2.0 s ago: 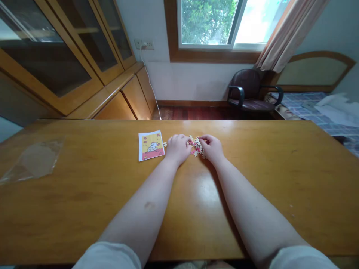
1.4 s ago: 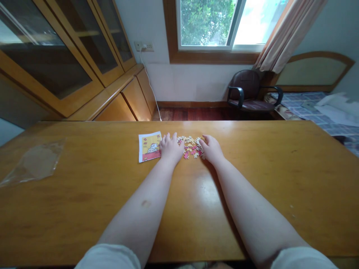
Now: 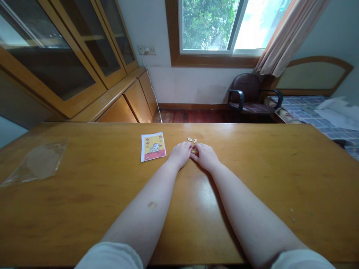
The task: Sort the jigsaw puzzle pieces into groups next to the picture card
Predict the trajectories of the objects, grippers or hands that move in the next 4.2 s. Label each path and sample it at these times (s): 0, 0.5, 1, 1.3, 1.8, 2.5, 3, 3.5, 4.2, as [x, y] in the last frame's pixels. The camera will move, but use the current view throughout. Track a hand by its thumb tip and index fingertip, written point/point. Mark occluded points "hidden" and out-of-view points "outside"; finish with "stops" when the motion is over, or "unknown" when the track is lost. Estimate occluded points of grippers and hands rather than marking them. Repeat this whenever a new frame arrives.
pile of jigsaw puzzle pieces: [194, 149] [193, 151] [194, 156] [195, 156] [196, 158] [197, 160] [196, 158] [192, 155] [194, 158]
left hand: [191, 149]/[191, 150] [188, 139]/[189, 145] [193, 149]/[191, 140] [195, 148]/[192, 141] [195, 148]/[191, 139] [195, 147]/[196, 145] [196, 162]/[196, 143] [185, 144]/[186, 142] [188, 163]/[186, 160]
right hand: [189, 154]/[193, 150] [195, 144]/[195, 147] [194, 148]/[195, 139] [195, 145]/[194, 140] [201, 140]/[199, 138] [199, 139]/[196, 140] [199, 173]/[196, 143] [195, 159]/[196, 143] [196, 151]/[196, 144]

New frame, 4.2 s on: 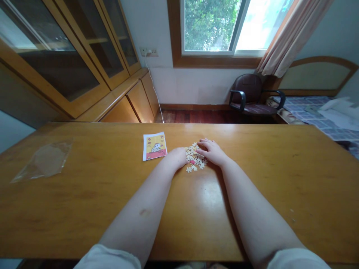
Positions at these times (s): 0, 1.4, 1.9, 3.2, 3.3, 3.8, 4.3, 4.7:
left hand: [189, 163]/[187, 160] [194, 173]/[194, 146] [197, 163]/[192, 142] [201, 158]/[198, 143] [201, 159]/[199, 143] [190, 144]/[192, 142] [181, 145]/[181, 138] [184, 145]/[180, 136]
right hand: [196, 151]/[196, 144] [203, 143]/[203, 143] [208, 141]/[207, 145] [197, 142]/[195, 139] [197, 143]/[194, 139] [205, 140]/[204, 138] [206, 145]/[207, 138] [204, 145]/[209, 137]

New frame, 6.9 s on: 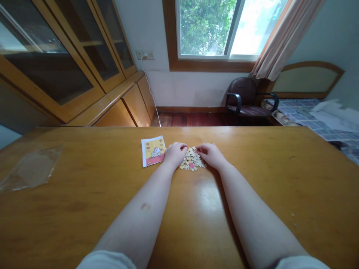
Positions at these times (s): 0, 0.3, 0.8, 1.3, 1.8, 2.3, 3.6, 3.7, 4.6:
pink jigsaw piece: [199, 151] [197, 150] [197, 148] [198, 146] [189, 144] hidden [183, 142] stops
left hand: [186, 148]/[187, 147] [189, 149]/[189, 145] [196, 154]/[195, 147] [195, 151]/[195, 146] [191, 149]/[188, 143] [185, 150]/[190, 145] [190, 153]/[195, 147] stops
right hand: [199, 153]/[195, 150] [198, 152]/[196, 149] [204, 148]/[201, 149] [204, 148]/[200, 146] [200, 151]/[198, 150] [199, 150]/[198, 149] [200, 154]/[200, 156] [201, 153]/[200, 155] [202, 149]/[202, 149]

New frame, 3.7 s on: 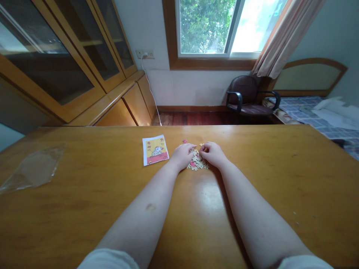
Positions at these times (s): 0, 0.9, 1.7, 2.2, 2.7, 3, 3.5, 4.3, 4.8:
left hand: [192, 152]/[197, 147] [193, 151]/[197, 147] [193, 152]/[198, 148] [193, 152]/[197, 152] [194, 153]/[198, 147] [195, 153]/[195, 146] [197, 155]/[201, 153] [193, 152]/[198, 151] [199, 156]/[201, 150]
right hand: [202, 152]/[201, 154] [203, 148]/[203, 148] [208, 148]/[202, 146] [207, 149]/[201, 152] [205, 148]/[199, 146] [206, 143]/[204, 149] [203, 142]/[204, 153] [201, 145]/[202, 153] [208, 140]/[206, 146]

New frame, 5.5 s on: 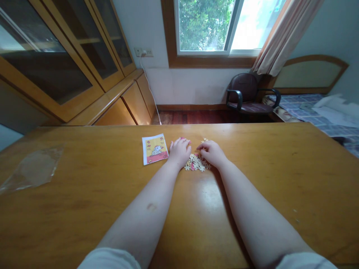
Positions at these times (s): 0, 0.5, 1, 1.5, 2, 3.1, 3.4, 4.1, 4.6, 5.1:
left hand: [190, 147]/[191, 143] [189, 147]/[192, 145] [193, 151]/[198, 149] [190, 149]/[193, 144] [187, 148]/[193, 145] [195, 153]/[201, 151] [192, 151]/[197, 149] [192, 153]/[200, 150] [187, 149]/[193, 147] [190, 151]/[196, 147]
right hand: [203, 150]/[197, 150] [200, 155]/[196, 153] [204, 147]/[202, 145] [203, 150]/[197, 151] [201, 152]/[194, 153] [206, 146]/[201, 146] [199, 150]/[197, 152] [197, 161]/[198, 158] [199, 151]/[200, 150] [202, 149]/[201, 148]

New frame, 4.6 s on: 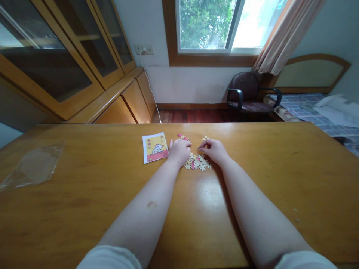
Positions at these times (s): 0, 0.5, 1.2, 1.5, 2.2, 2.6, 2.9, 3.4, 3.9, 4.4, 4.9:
left hand: [188, 148]/[193, 146] [191, 150]/[196, 146] [187, 145]/[192, 143] [187, 145]/[193, 144] [188, 146]/[194, 145] [192, 151]/[198, 150] [193, 151]/[199, 153] [197, 155]/[202, 156] [202, 159]/[204, 158] [200, 154]/[200, 155] [195, 147]/[196, 144]
right hand: [199, 150]/[200, 149] [203, 148]/[202, 147] [205, 145]/[201, 144] [194, 161]/[195, 155] [202, 144]/[200, 144] [204, 144]/[200, 144] [201, 145]/[203, 154] [202, 142]/[203, 149] [204, 140]/[204, 149] [203, 141]/[203, 147] [199, 146]/[200, 147]

